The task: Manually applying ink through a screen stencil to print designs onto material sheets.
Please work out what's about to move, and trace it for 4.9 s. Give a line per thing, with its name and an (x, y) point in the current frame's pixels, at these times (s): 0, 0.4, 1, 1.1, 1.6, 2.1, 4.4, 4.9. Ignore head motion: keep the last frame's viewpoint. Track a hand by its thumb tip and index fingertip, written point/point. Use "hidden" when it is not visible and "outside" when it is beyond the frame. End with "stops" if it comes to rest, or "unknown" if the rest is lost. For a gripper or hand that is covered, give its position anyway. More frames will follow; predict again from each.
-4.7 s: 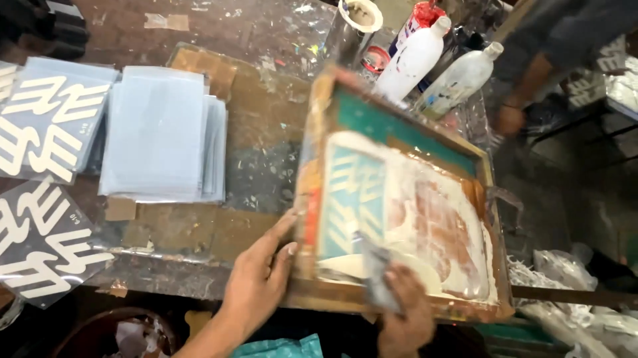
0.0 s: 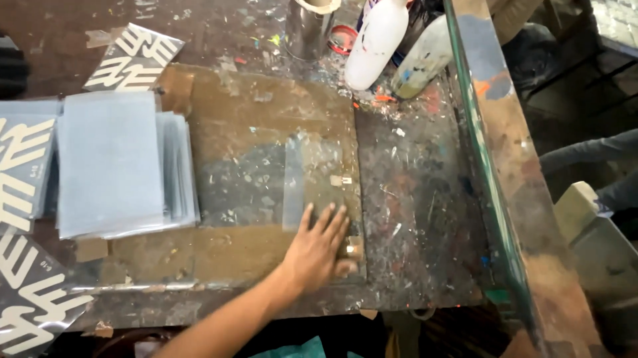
ink squeegee: hidden hidden (459, 246) (439, 236) (401, 265) (310, 182) hidden hidden
clear plastic sheet: (314, 184) (319, 208) hidden hidden hidden hidden (218, 42) (218, 42)
clear plastic sheet: hidden hidden hidden hidden hidden hidden (252, 135) (314, 184)
left hand: (353, 267)/(346, 218) (345, 294)/(339, 243) (249, 230)/(243, 214) (252, 232)/(245, 215) (268, 247)/(248, 225) (302, 204)/(298, 181) (225, 179)/(222, 156) (330, 234)/(318, 198)

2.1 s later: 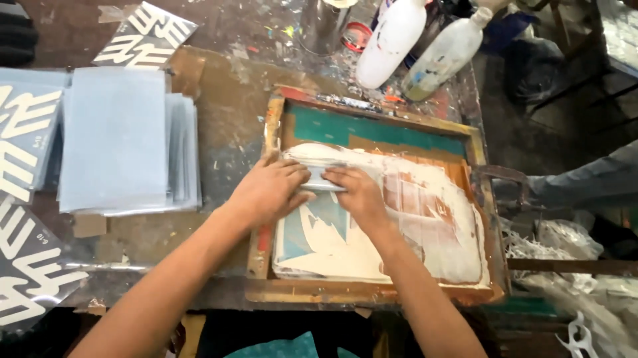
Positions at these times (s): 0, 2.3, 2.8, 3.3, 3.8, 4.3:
wooden screen printing frame: (377, 197) hidden hidden (458, 184) (384, 200) (388, 191)
ink squeegee: (319, 177) hidden hidden (539, 290) (333, 268) (326, 210)
clear plastic sheet: hidden (264, 126) (324, 180) (94, 5) stops
left hand: (311, 199)/(307, 175) (235, 170)/(233, 147) (337, 230)/(326, 194) (345, 278)/(337, 228) (275, 223)/(257, 207) (305, 246)/(307, 220)

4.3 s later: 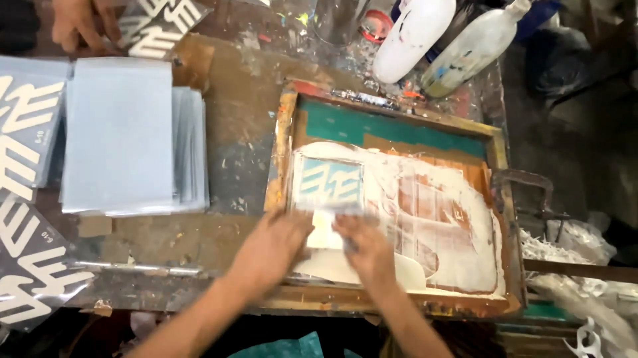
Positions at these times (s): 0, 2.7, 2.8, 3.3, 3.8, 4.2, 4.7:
wooden screen printing frame: (394, 201) hidden (489, 180) (497, 183) (445, 190) (387, 209) (392, 206)
ink squeegee: (329, 217) hidden (578, 259) (591, 265) (506, 293) (337, 287) (332, 204)
clear plastic sheet: hidden (162, 115) (245, 148) (328, 171) (236, 20) stops
left hand: (307, 253)/(310, 227) (198, 157)/(204, 149) (267, 221)/(278, 191) (369, 248)/(358, 200) (339, 297)/(338, 243) (275, 235)/(256, 215) (317, 232)/(317, 208)

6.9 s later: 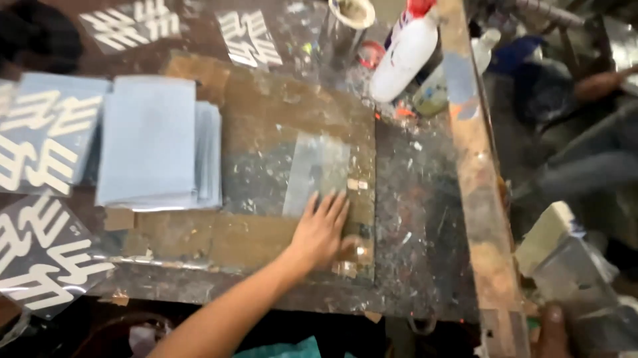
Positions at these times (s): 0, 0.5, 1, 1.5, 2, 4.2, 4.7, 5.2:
wooden screen printing frame: hidden (494, 199) (378, 214) (377, 215) (382, 214) hidden hidden (454, 186)
ink squeegee: hidden (580, 262) (482, 261) (411, 224) (344, 251) hidden hidden (529, 277)
clear plastic sheet: (317, 177) (334, 202) hidden hidden hidden (122, 29) stops
clear plastic sheet: hidden hidden hidden hidden hidden (144, 141) (333, 169) (335, 202)
left hand: (355, 250)/(347, 207) (365, 315)/(358, 259) (260, 223)/(261, 210) (268, 231)/(262, 218) (287, 228)/(277, 210) (200, 209)/(191, 176) (378, 234)/(361, 194) (361, 271)/(354, 228)

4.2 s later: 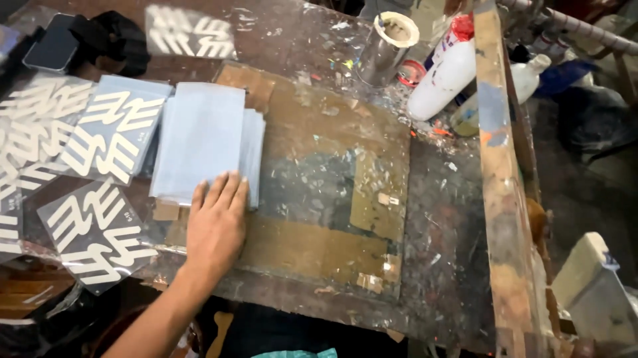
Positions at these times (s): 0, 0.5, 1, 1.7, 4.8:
wooden screen printing frame: hidden hidden (493, 215) (421, 232) (503, 223)
ink squeegee: hidden hidden (569, 319) (371, 208) (574, 275)
clear plastic sheet: (202, 141) (368, 185) (343, 61) stops
left hand: (242, 208)/(239, 177) (406, 254)/(393, 212) (390, 287)/(386, 244) (357, 214)/(352, 195) (389, 311)/(385, 265)

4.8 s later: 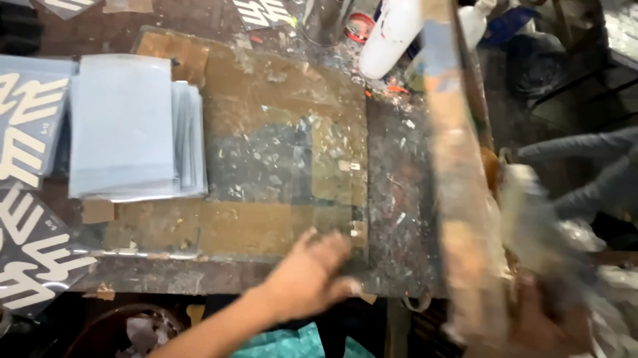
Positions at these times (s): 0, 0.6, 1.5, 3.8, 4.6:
wooden screen printing frame: (464, 179) (378, 199) (381, 201) (463, 171) (386, 192)
ink squeegee: (533, 224) (330, 241) (328, 268) (537, 222) (331, 164)
clear plastic sheet: (322, 197) hidden hidden (191, 38) (191, 38)
left hand: (353, 288)/(347, 240) (279, 209)/(274, 197) (265, 244)/(254, 216) (361, 283)/(353, 232) (315, 183)/(316, 161)
right hand: (489, 316)/(508, 309) (355, 257)/(343, 241) (355, 295)/(338, 268) (473, 310)/(483, 286) (350, 182)/(338, 163)

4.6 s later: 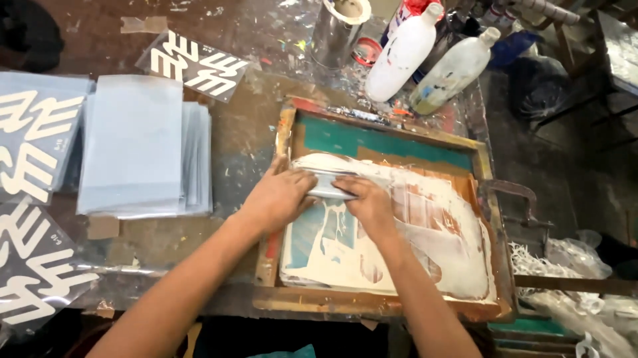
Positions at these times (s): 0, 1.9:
left hand: (314, 204)/(314, 182) (193, 199)/(167, 158)

